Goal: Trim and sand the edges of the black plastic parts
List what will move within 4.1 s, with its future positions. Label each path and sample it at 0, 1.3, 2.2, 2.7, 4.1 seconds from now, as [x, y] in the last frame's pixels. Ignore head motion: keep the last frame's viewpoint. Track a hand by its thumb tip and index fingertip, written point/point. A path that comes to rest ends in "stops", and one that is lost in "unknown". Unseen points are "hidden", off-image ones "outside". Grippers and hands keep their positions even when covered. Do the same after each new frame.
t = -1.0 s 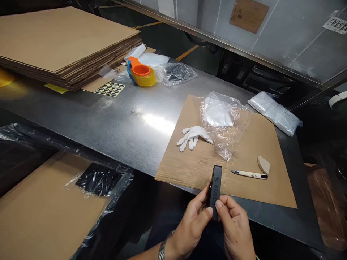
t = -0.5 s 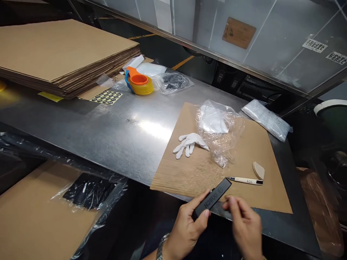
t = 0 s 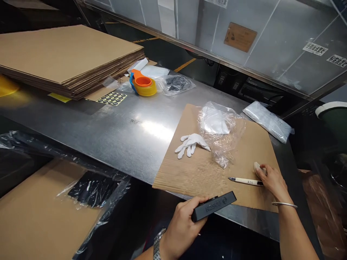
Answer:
black plastic housing: [214, 207] [202, 227] [209, 234] [208, 237] [219, 219]
beige sanding block: [259, 170] [213, 219] [224, 222] [224, 222] [251, 166]
left hand: [208, 213]/[212, 199] [206, 223]/[211, 232] [213, 234]/[218, 240] [215, 235]/[218, 239] [210, 224]/[217, 218]
right hand: [257, 169]/[259, 168] [219, 230]/[206, 218] [225, 235]/[210, 224] [226, 237]/[211, 225] [249, 166]/[248, 162]

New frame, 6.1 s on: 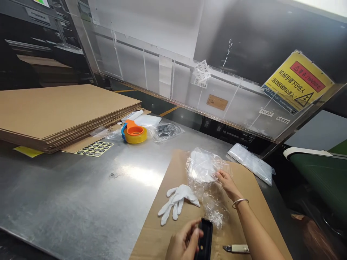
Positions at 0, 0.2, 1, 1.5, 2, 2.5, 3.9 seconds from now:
black plastic housing: [204, 240] [204, 240] [204, 240] [204, 240] [204, 240] [204, 240] outside
small clear plastic bag: [205, 168] [209, 181] [230, 191] [225, 208] [254, 193] [242, 228] [179, 255]
right hand: [214, 174]/[212, 173] [215, 178]/[213, 178] [237, 187]/[234, 195] [240, 194]/[238, 200] [254, 190]/[252, 187] [241, 224]/[240, 227] outside

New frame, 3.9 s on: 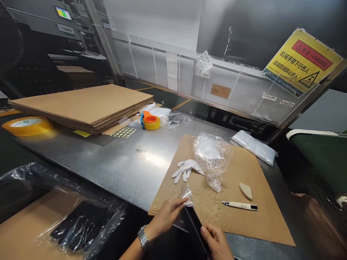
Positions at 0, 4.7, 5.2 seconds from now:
right hand: [201, 226]/[198, 242] [264, 186]/[257, 179] outside

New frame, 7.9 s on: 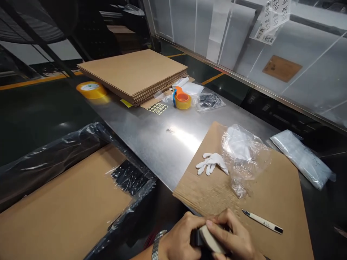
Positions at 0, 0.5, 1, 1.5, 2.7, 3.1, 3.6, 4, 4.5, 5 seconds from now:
black plastic housing: [200, 240] [257, 219] outside outside [244, 257] [239, 244] outside [269, 249] [272, 251] [267, 242]
beige sanding block: [211, 239] [243, 230] [254, 255] outside outside outside [270, 202] [286, 208] stops
left hand: [207, 248]/[220, 234] [225, 240]/[246, 198] [242, 249]/[255, 223] [242, 231]/[258, 242] [229, 205]/[234, 202] [220, 199]/[229, 210] [233, 219]/[228, 194] [230, 228]/[238, 214] [231, 233]/[241, 221] [231, 229]/[238, 216]
right hand: [219, 257]/[209, 222] [246, 254]/[245, 220] outside/[260, 249] outside outside/[240, 254] outside/[237, 257] [270, 200]/[269, 194] [245, 250]/[240, 223] [242, 250]/[242, 231] [250, 244]/[243, 224]

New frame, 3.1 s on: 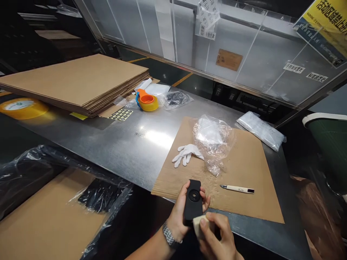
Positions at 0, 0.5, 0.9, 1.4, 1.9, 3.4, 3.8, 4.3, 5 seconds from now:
black plastic housing: [193, 202] [197, 205] [201, 199] [203, 202] [204, 201] [196, 220] [195, 228] [195, 232] [197, 227]
beige sanding block: [200, 225] [238, 171] [239, 167] [239, 167] [239, 167] [213, 219] [208, 221] [207, 223] [242, 174]
left hand: [192, 181]/[199, 187] [199, 190]/[197, 173] [198, 200]/[201, 185] [200, 203]/[203, 189] [201, 201]/[203, 187] [199, 219]/[203, 224] [200, 224]/[204, 233] [201, 229]/[205, 240] [199, 224]/[203, 224]
right hand: [206, 231]/[203, 218] [237, 169]/[238, 166] [209, 210]/[205, 191] [208, 211]/[205, 196] [214, 204]/[209, 193] [218, 233]/[202, 216] [218, 242]/[202, 224] [217, 248]/[202, 230] [239, 174]/[240, 169]

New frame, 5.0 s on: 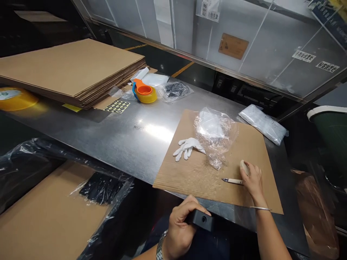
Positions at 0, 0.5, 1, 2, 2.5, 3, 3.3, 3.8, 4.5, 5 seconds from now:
black plastic housing: [201, 220] [201, 214] [207, 191] [195, 183] [189, 185] [185, 186] [184, 185] [183, 185] [181, 185] [171, 186]
cream-handled utility knife: [235, 181] [235, 181] [235, 181] [236, 185] [215, 224] [196, 220] [194, 220] [194, 220] [193, 219] [193, 216]
left hand: [203, 217]/[207, 217] [204, 213]/[206, 207] [207, 179]/[204, 169] [189, 165]/[203, 167] [180, 168]/[196, 171] [173, 169]/[189, 167] [171, 169]/[184, 161] [169, 172]/[182, 162] [168, 174]/[177, 161] [151, 181]/[164, 163]
right hand: [242, 168]/[243, 163] [228, 197]/[223, 181] [227, 164]/[223, 167] [235, 185]/[235, 183] [215, 214]/[209, 224] [193, 227]/[198, 246] [193, 222]/[195, 244] [193, 224]/[199, 246] [191, 221]/[193, 245] [200, 223]/[195, 210]

